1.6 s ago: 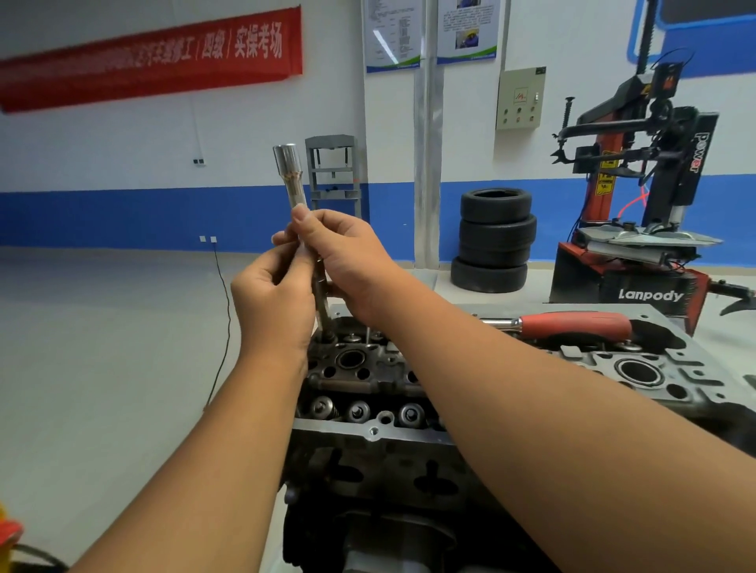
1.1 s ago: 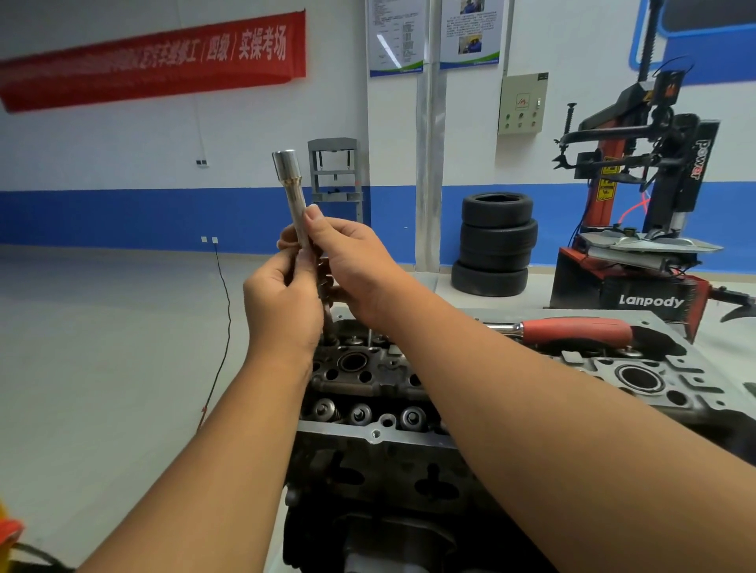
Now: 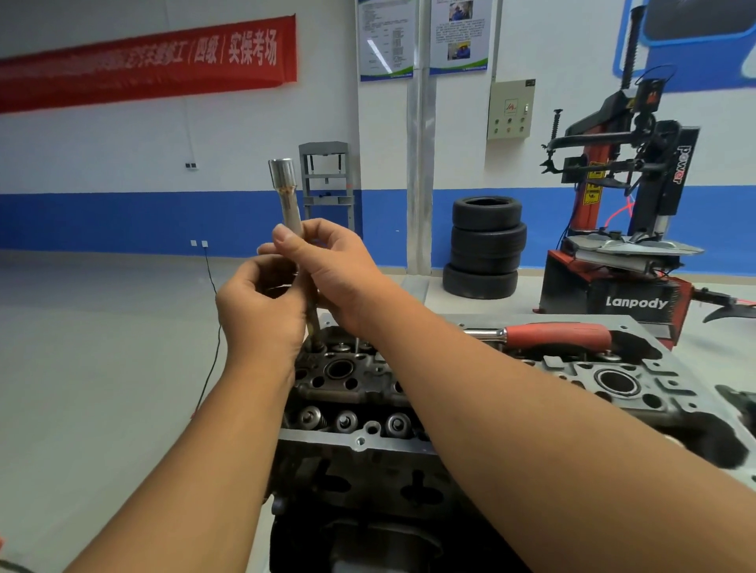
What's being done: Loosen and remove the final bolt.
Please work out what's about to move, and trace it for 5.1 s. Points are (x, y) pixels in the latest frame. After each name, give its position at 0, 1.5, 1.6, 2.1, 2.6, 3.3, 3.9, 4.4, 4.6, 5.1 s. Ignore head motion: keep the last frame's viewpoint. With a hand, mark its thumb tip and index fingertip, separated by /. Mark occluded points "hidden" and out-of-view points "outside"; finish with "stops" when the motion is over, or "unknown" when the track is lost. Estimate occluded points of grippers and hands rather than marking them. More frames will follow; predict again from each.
left hand: (306, 259)/(301, 256) (287, 255)/(311, 256) (301, 254)/(305, 261) (304, 258)/(315, 262) (304, 255)/(313, 258) (300, 257)/(324, 258) (311, 268)/(301, 265) (311, 260)/(312, 266) (301, 249)/(321, 260) (309, 257)/(311, 258)
right hand: (276, 233)/(283, 241) (290, 232)/(286, 243) (282, 232)/(280, 245) (278, 230)/(288, 240) (275, 233)/(286, 244) (281, 226)/(274, 246) (276, 236)/(280, 250) (284, 231)/(286, 248) (295, 222)/(274, 246) (287, 217)/(276, 244)

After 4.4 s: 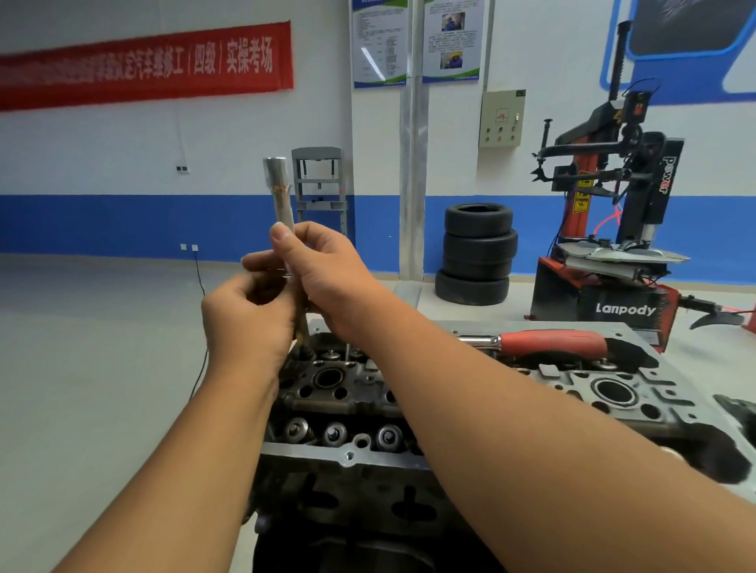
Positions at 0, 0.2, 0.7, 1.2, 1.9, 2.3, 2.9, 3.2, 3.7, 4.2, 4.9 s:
left hand: (299, 264)/(301, 270) (289, 252)/(309, 264) (297, 261)/(299, 262) (306, 274)/(293, 271) (278, 253)/(307, 263) (285, 255)/(314, 263) (298, 265)/(298, 265) (292, 258)/(313, 264) (291, 267)/(300, 266) (292, 266)/(304, 268) (294, 250)/(314, 264)
right hand: (271, 234)/(273, 251) (282, 224)/(261, 249) (274, 218)/(263, 247) (267, 225)/(268, 247) (283, 217)/(263, 244) (275, 214)/(267, 237) (263, 226)/(269, 243) (276, 219)/(258, 243) (272, 220)/(269, 245) (267, 223)/(274, 244) (282, 221)/(270, 250)

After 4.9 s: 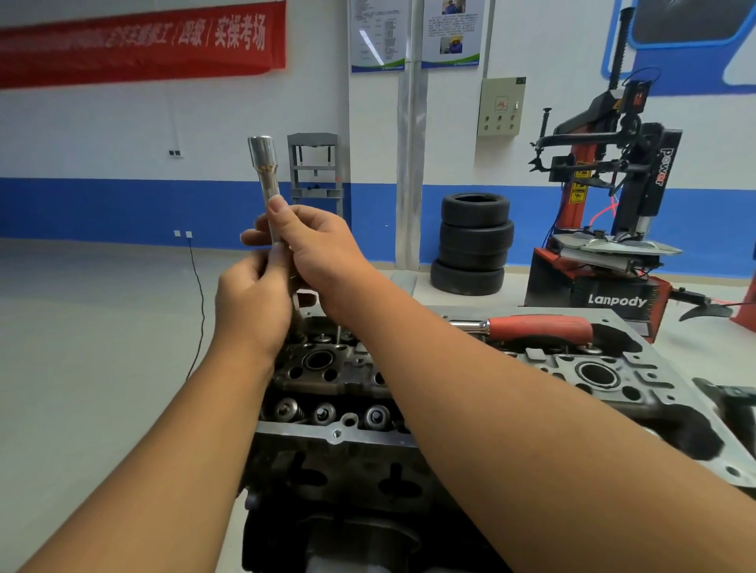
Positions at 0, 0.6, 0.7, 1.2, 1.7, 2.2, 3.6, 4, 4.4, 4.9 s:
left hand: (285, 231)/(305, 246) (285, 242)/(291, 256) (291, 252)/(281, 258) (289, 249)/(283, 260) (289, 245)/(291, 256) (288, 240)/(285, 255) (272, 233)/(291, 251) (276, 236)/(288, 250) (284, 241)/(288, 249) (293, 252)/(281, 255)
right hand: (273, 203)/(261, 232) (271, 199)/(255, 229) (258, 209)/(260, 231) (257, 214)/(261, 237) (256, 211)/(261, 237) (268, 200)/(255, 232) (261, 207)/(253, 233) (258, 210)/(257, 234) (258, 211)/(256, 235) (262, 207)/(252, 238)

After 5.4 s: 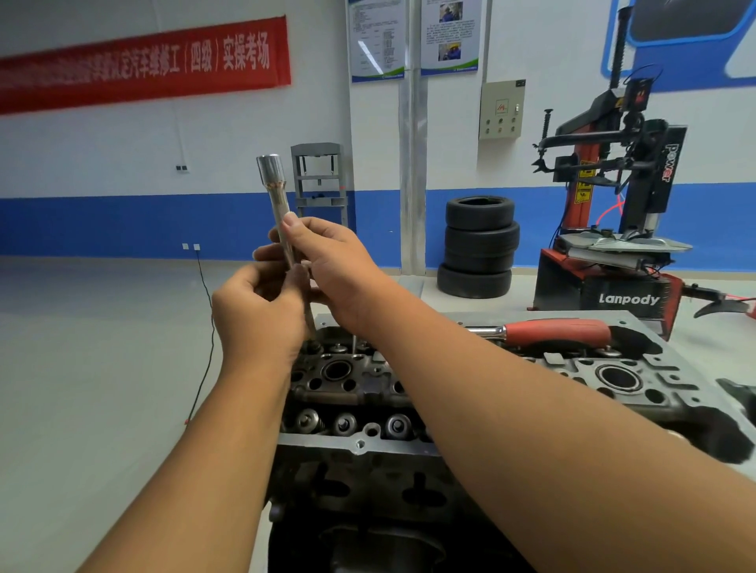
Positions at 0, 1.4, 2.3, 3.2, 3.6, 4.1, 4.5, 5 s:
left hand: (300, 262)/(299, 261) (317, 297)/(310, 315) (316, 320)/(315, 319) (318, 318)/(311, 316) (313, 320)/(314, 318) (317, 312)/(308, 320) (303, 316)/(313, 323) (317, 308)/(307, 316)
right hand: (281, 222)/(274, 244) (278, 222)/(275, 251) (279, 217)/(280, 247) (282, 211)/(275, 248) (284, 209)/(281, 250) (284, 201)/(274, 250) (286, 203)/(277, 250) (273, 211)/(263, 249)

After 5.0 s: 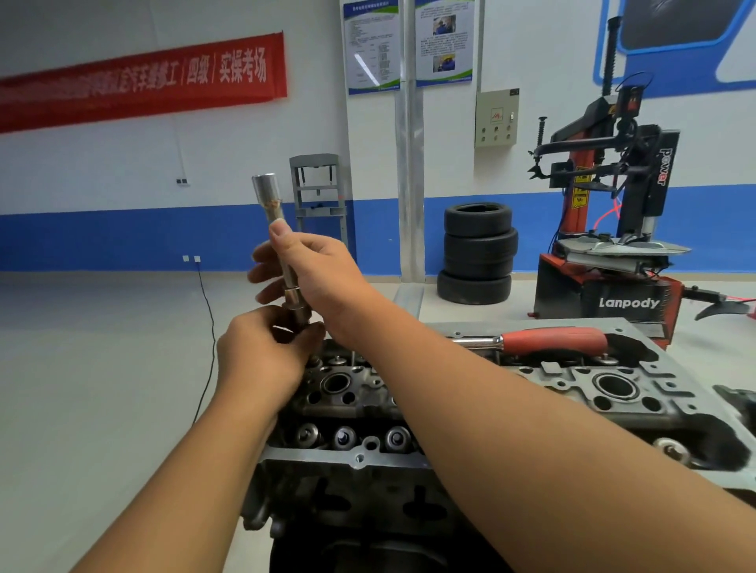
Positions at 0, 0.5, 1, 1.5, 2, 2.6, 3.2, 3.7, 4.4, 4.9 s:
right hand: (271, 227)/(262, 265) (262, 240)/(267, 263) (259, 233)/(270, 263) (269, 239)/(284, 255) (265, 231)/(274, 257) (269, 229)/(279, 251) (262, 248)/(291, 264) (275, 241)/(272, 265) (270, 240)/(282, 258) (263, 236)/(285, 257)

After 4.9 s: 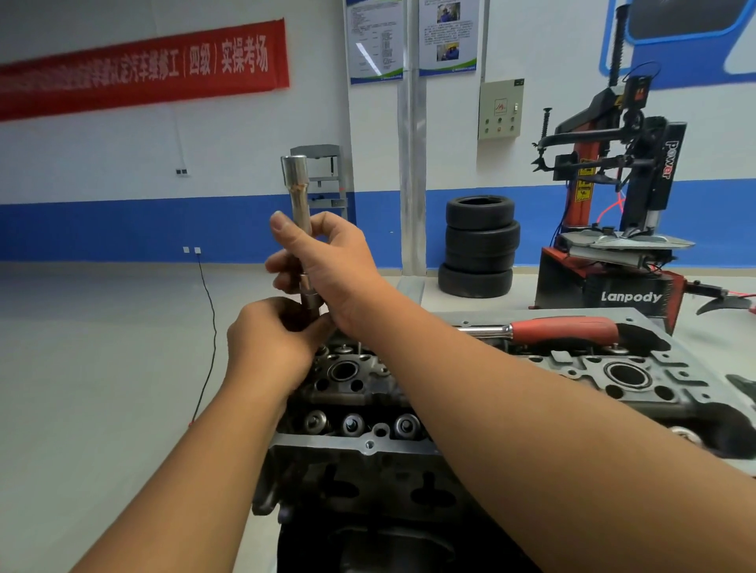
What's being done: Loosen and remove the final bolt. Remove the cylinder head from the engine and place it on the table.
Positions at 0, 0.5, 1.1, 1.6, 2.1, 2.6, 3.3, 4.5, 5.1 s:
chrome socket extension bar with bit: (304, 239) (299, 238) (288, 172) (563, 25) hidden hidden hidden (648, 199) (438, 373)
long dark cylinder head bolt: hidden hidden (315, 322) (446, 211) hidden hidden hidden hidden hidden
left hand: (333, 310)/(318, 318) (332, 321)/(313, 326) (300, 328)/(327, 319) (464, 241)/(473, 238) unknown
right hand: (270, 221)/(292, 243) (279, 218)/(287, 251) (278, 128)/(287, 192) outside/(533, 34) unknown

